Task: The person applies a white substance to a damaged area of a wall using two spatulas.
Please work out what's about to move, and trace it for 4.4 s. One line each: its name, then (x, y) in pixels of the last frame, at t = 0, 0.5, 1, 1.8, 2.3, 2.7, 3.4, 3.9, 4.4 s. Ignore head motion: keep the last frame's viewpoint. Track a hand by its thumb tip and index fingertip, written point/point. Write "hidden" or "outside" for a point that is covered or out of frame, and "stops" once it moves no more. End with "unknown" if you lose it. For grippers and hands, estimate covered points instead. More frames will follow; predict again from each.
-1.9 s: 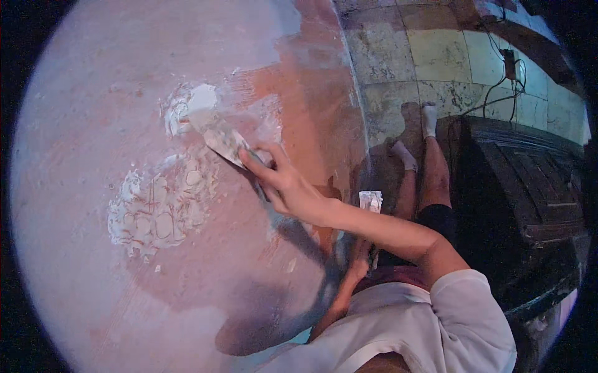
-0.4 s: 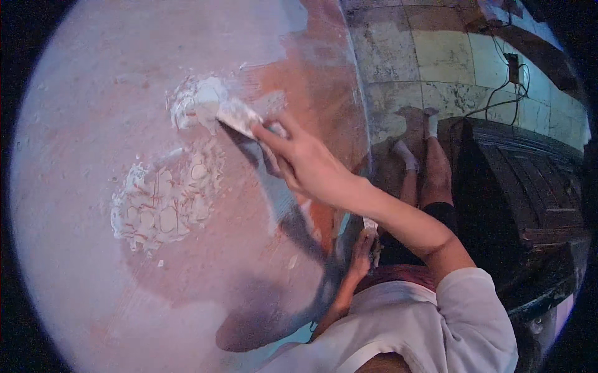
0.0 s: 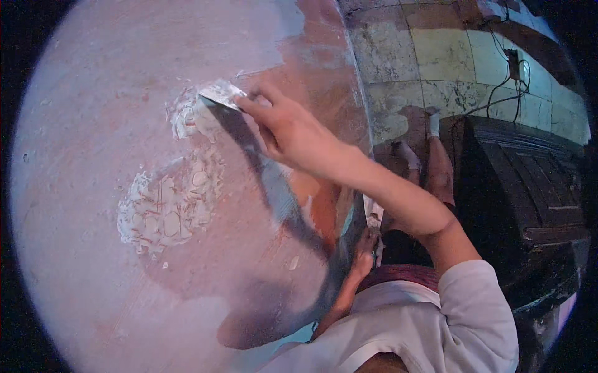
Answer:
wide metal spatula with dark teal handle: (236, 100) (237, 132) (210, 118) (212, 133) (224, 151) (227, 138) (231, 114) (269, 97) (204, 133)
narrow putty-covered spatula: (374, 222) (375, 229) (371, 229) (373, 200) (371, 206) (372, 197) (371, 221) (369, 222) (358, 204)
left hand: (372, 232)/(377, 231) (370, 233)/(375, 233) (371, 235)/(375, 234) (371, 242)/(372, 230) (369, 237)/(374, 226) (370, 235)/(374, 233) (370, 234)/(376, 236) (366, 232)/(373, 231) (360, 237)/(366, 240)
right hand: (262, 123)/(237, 102) (267, 165)/(242, 137) (247, 145)/(214, 118) (246, 155)/(217, 128) (257, 176)/(228, 149) (257, 165)/(230, 138) (261, 134)/(232, 112) (288, 132)/(269, 103) (228, 174)/(209, 138)

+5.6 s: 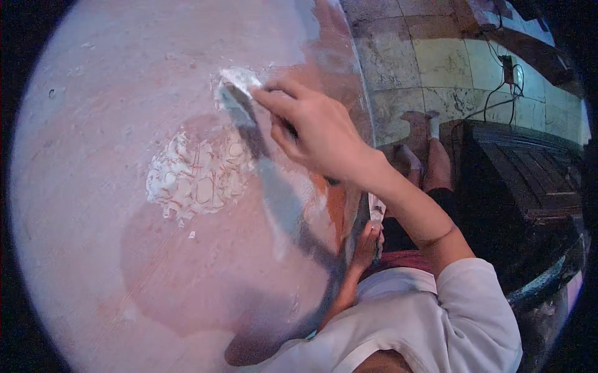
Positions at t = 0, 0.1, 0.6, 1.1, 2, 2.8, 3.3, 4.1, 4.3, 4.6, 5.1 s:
wide metal spatula with dark teal handle: (252, 89) (250, 87) (254, 95) (272, 85) (258, 119) (289, 88) (294, 113) (296, 99) (275, 60) (268, 76) (270, 126)
narrow putty-covered spatula: (377, 217) (378, 216) (380, 217) (381, 217) (383, 196) (379, 217) (377, 218) (377, 215) (379, 217) (378, 217) (375, 226)
right hand: (281, 125)/(258, 93) (276, 119)/(254, 89) (281, 126)/(262, 98) (297, 107)/(283, 85) (273, 154)/(260, 121) (316, 117)/(297, 94) (328, 124)/(301, 106) (332, 114)/(303, 97) (313, 74)/(284, 61) (302, 92)/(275, 78) (297, 159)/(281, 131)

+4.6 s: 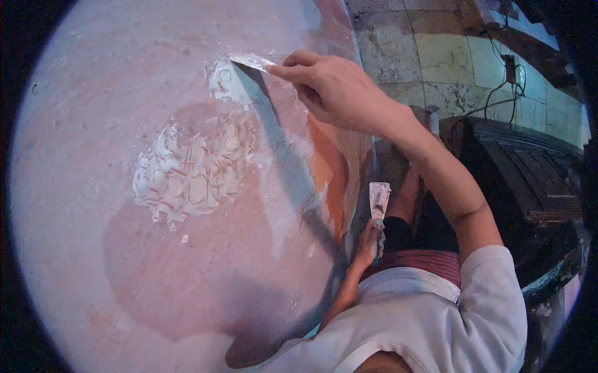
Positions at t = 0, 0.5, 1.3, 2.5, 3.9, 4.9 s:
wide metal spatula with dark teal handle: (267, 66) (269, 120) (274, 130) (323, 102) (295, 64) (289, 109)
left hand: (376, 222)/(381, 225) (376, 222)/(379, 221) (374, 221)/(378, 221) (379, 222)/(381, 225) (370, 231)/(369, 219) (375, 219)/(378, 221)
right hand: (304, 84)/(275, 68) (297, 155)/(280, 125) (312, 155)/(281, 125) (332, 114)/(326, 91) (326, 82)/(306, 62) (324, 129)/(303, 105)

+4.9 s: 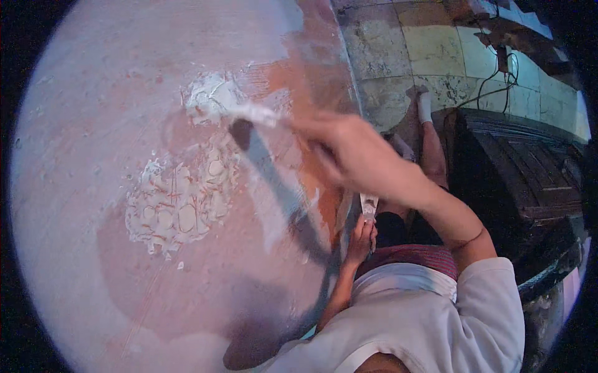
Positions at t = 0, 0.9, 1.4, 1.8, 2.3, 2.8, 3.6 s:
wide metal spatula with dark teal handle: (272, 119) (245, 118) (254, 97) (256, 139) (236, 115) (307, 81) (216, 62)
narrow putty-covered spatula: (368, 212) (370, 189) (372, 217) (372, 189) (374, 189) (373, 212) (376, 213)
left hand: (369, 218)/(373, 220) (370, 223)/(373, 226) (374, 222)/(374, 222) (379, 230)/(374, 222) (377, 232)/(375, 226) (374, 222)/(376, 222) (375, 219)/(381, 221)
right hand: (310, 138)/(287, 114) (261, 159)/(250, 121) (273, 133)/(258, 96) (290, 173)/(267, 135) (257, 157)/(241, 115) (345, 104)/(326, 77) (232, 45)/(241, 28)

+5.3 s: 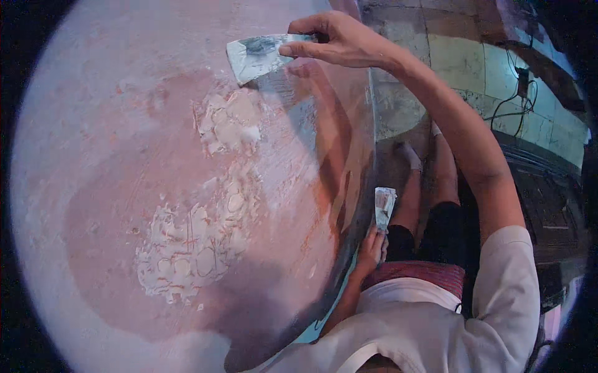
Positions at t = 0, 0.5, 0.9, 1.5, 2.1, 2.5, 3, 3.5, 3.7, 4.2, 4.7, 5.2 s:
wide metal spatula with dark teal handle: (281, 48) (263, 61) (257, 60) (242, 65) (239, 85) (252, 97) (281, 121) (263, 117) (277, 96) (268, 94) (266, 99) (264, 101)
right hand: (285, 52)/(294, 48) (271, 63)/(284, 63) (263, 65)/(276, 63) (262, 62)/(276, 48) (259, 77)/(272, 61) (276, 97)/(275, 79) (307, 138)/(285, 113) (296, 128)/(272, 108) (303, 113)/(285, 89) (295, 113)/(277, 91) (293, 110)/(275, 91) (291, 118)/(275, 97)

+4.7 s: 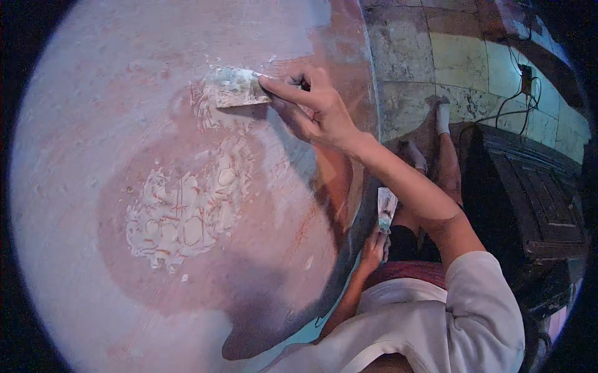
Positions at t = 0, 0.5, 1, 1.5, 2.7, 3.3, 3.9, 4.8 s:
wide metal spatula with dark teal handle: (259, 89) (258, 92) (266, 97) (248, 113) (244, 153) (297, 34) (262, 53) (263, 44)
narrow putty-covered spatula: (385, 220) (384, 220) (383, 227) (386, 202) (381, 234) (384, 225) (390, 221) (390, 222)
left hand: (383, 229)/(387, 230) (383, 229)/(385, 229) (384, 229)/(386, 229) (384, 244)/(384, 236) (386, 245)/(384, 239) (384, 232)/(388, 234) stops
right hand: (288, 101)/(268, 79) (286, 110)/(268, 87) (284, 132)/(273, 92) (251, 135)/(247, 95) (259, 170)/(241, 129) (311, 30)/(301, 24) (278, 44)/(266, 39) (274, 34)/(257, 30)

